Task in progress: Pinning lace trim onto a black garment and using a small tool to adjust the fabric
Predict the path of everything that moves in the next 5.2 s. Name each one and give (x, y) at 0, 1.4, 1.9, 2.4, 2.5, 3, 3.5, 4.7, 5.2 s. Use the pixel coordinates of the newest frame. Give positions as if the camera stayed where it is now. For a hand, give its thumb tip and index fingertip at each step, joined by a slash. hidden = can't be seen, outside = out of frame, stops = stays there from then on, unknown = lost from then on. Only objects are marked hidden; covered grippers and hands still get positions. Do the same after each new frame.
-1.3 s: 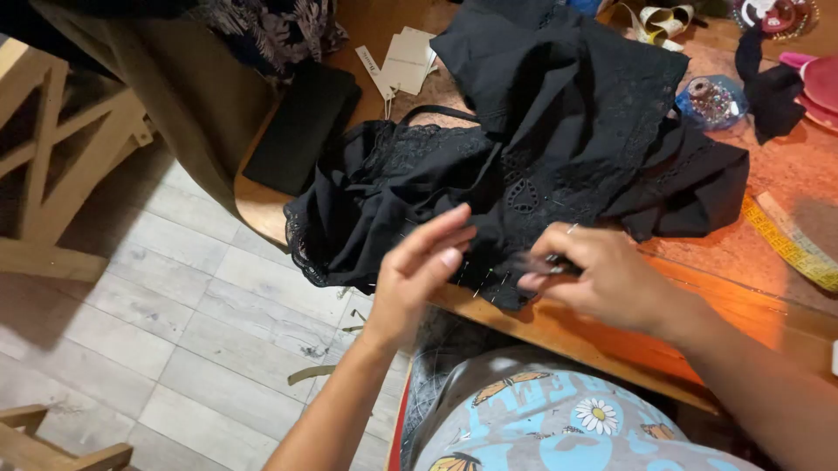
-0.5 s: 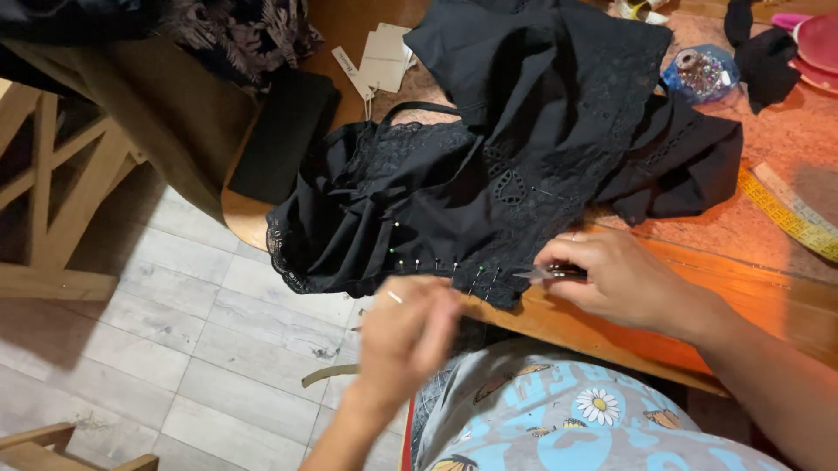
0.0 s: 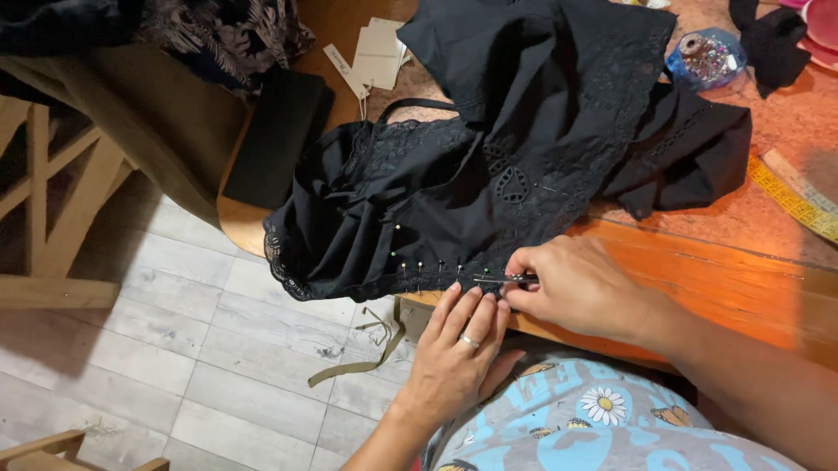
small metal thread snips: (508, 279) (482, 246) (554, 304) (530, 334) (530, 333) (558, 387) (550, 397) (548, 391) (548, 390)
left hand: (526, 348)/(506, 304) (527, 351)/(504, 309) (519, 350)/(494, 326) (517, 341)/(495, 294) (519, 338)/(498, 292) (528, 336)/(502, 290) (519, 331)/(501, 290) (498, 333)/(503, 289) (503, 336)/(505, 289)
right hand: (509, 293)/(513, 283) (485, 274)/(488, 261) (564, 310)/(528, 286) (521, 327)/(510, 290) (523, 317)/(510, 290) (522, 357)/(558, 364) stops

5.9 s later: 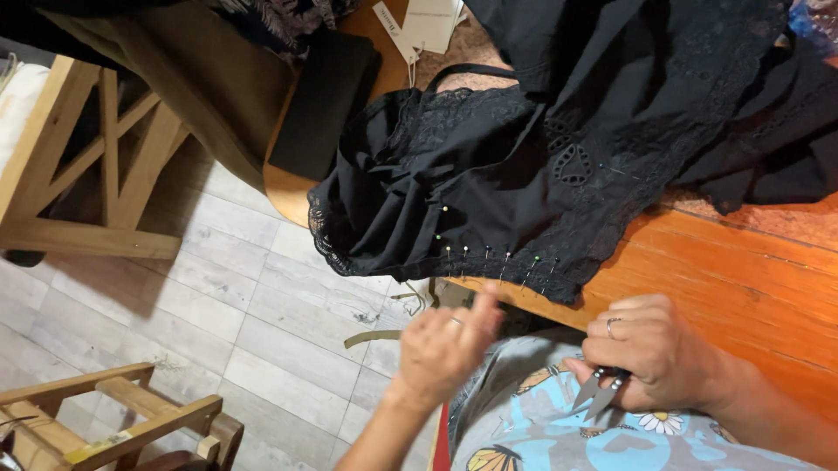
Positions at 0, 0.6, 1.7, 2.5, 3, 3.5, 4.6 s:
black lace-trimmed garment: (572, 133) (572, 133) (553, 137) (546, 138) stops
small metal thread snips: (600, 390) (601, 389) (521, 336) (482, 288) (476, 295) (467, 304) (474, 301)
left hand: (502, 311)/(490, 284) (451, 304)/(442, 309) (465, 299)/(450, 311) (452, 304)/(428, 301) (450, 297)/(446, 300) (439, 304)/(441, 303) (438, 313)/(443, 313)
right hand: (565, 366)/(609, 369) (570, 363)/(612, 368) (527, 353)/(532, 336) (494, 288)/(517, 320) (486, 293)/(505, 318) (473, 310)/(502, 310) (471, 312)/(504, 301)

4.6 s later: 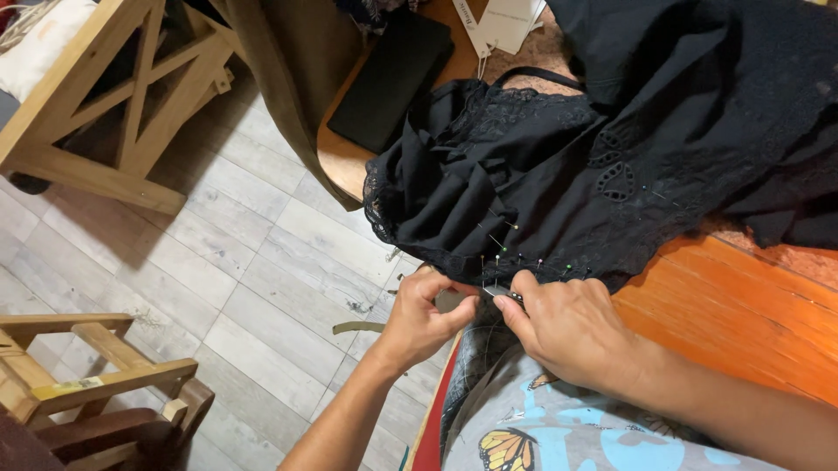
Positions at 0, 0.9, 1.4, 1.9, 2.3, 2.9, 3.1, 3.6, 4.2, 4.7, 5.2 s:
small metal thread snips: (503, 294) (506, 295) (539, 308) (521, 296) (520, 326) (663, 292) (608, 283) (590, 284) (625, 275) (679, 267) (634, 290)
left hand: (472, 298)/(477, 298) (463, 304)/(465, 303) (498, 297)/(496, 284) (497, 296)/(498, 295) (448, 323)/(450, 321) (575, 336)/(587, 313) (586, 331)/(591, 301) (577, 326)/(589, 304) (586, 338)/(592, 306) (579, 328)/(589, 307) (597, 314)/(584, 304)
right hand: (499, 304)/(532, 299) (506, 306)/(535, 302) (545, 324)/(576, 316) (521, 311)/(553, 303) (522, 339)/(554, 329) (641, 315)/(642, 303) (608, 298)/(603, 288) (595, 300)/(594, 281) (603, 279)/(613, 270) (649, 278)/(658, 282) (603, 314)/(616, 303)

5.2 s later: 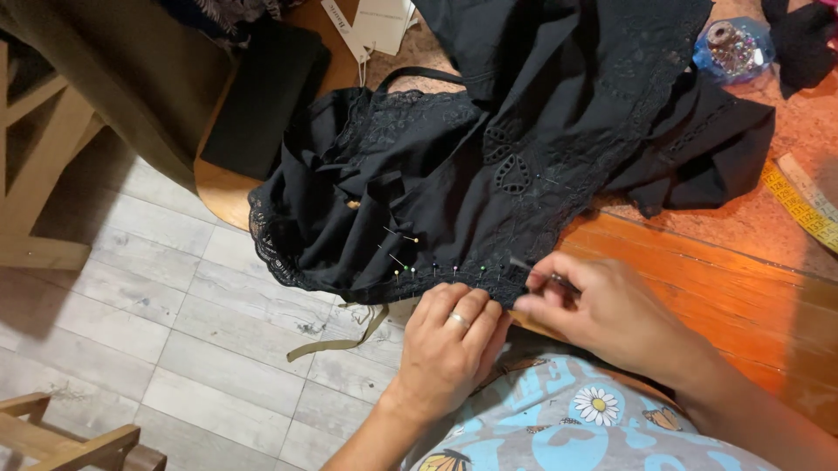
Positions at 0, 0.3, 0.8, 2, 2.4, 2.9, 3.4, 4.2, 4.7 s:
black lace-trimmed garment: (513, 144) (517, 142) (512, 126) (501, 133) (499, 131) stops
small metal thread snips: (547, 277) (541, 284) (570, 205) (491, 194) (487, 189) (480, 234) (477, 210) (473, 199) (476, 198)
left hand: (510, 314)/(496, 306) (506, 306)/(488, 289) (455, 229)/(452, 216) (448, 230)/(441, 207) (454, 240)/(440, 207) (445, 229)/(437, 207) (445, 234)/(436, 201) (438, 231)/(439, 197) (447, 238)/(439, 201)
right hand: (522, 307)/(534, 293) (524, 306)/(530, 301) (543, 216)/(536, 207) (471, 202)/(475, 185) (470, 200)/(476, 180) (476, 232)/(459, 211) (468, 224)/(468, 193) (458, 218)/(461, 192) (459, 218)/(463, 192)

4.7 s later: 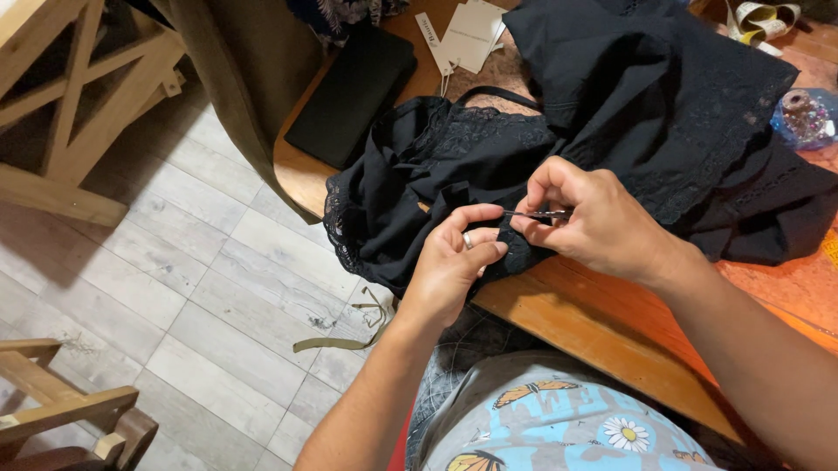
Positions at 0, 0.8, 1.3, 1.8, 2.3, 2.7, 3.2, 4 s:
small metal thread snips: (542, 215) (559, 189) (554, 192) (533, 203) (532, 242) (527, 240) (524, 237) (538, 240)
left hand: (504, 248)/(500, 213) (503, 250)/(498, 211) (513, 252)/(517, 233) (513, 246)/(512, 247) (506, 242)/(506, 236) (506, 244)/(505, 240) (504, 240)/(507, 235) (510, 243)/(511, 237)
right hand: (522, 231)/(531, 206) (534, 199)/(543, 180) (522, 211)/(528, 184) (519, 226)/(529, 214) (527, 256)/(557, 238) (522, 251)/(550, 236) (516, 246)/(546, 231) (532, 249)/(566, 239)

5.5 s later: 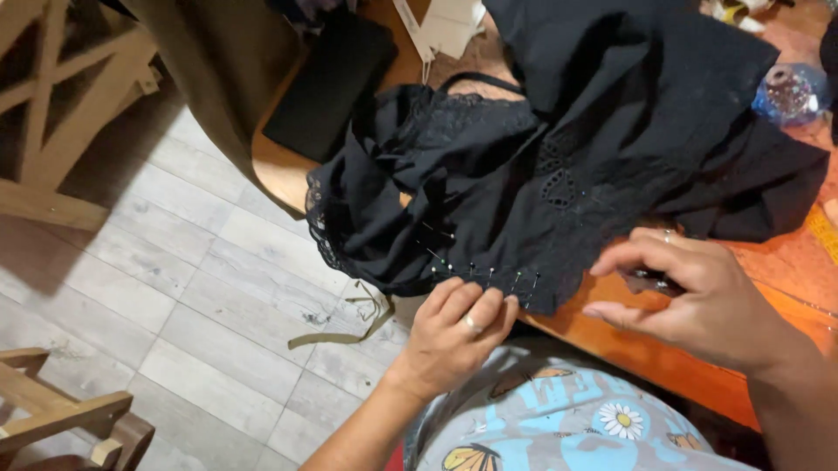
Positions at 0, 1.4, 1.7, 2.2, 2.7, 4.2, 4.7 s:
black lace-trimmed garment: (557, 154) (557, 169) (548, 174) stops
small metal thread snips: (648, 279) (575, 292) (571, 287) (559, 309) (546, 350) (552, 295) (551, 298)
left hand: (509, 311)/(515, 302) (525, 324)/(517, 350) (515, 323)/(502, 350) (515, 323)/(498, 350) (514, 325)/(500, 352) (513, 330)/(496, 343) (510, 332)/(504, 335)
right hand: (589, 313)/(595, 277) (536, 311)/(535, 307) (532, 289)/(534, 291) (537, 303)/(538, 296) (532, 317)/(533, 306) (532, 289)/(539, 295) (527, 292)/(533, 299)

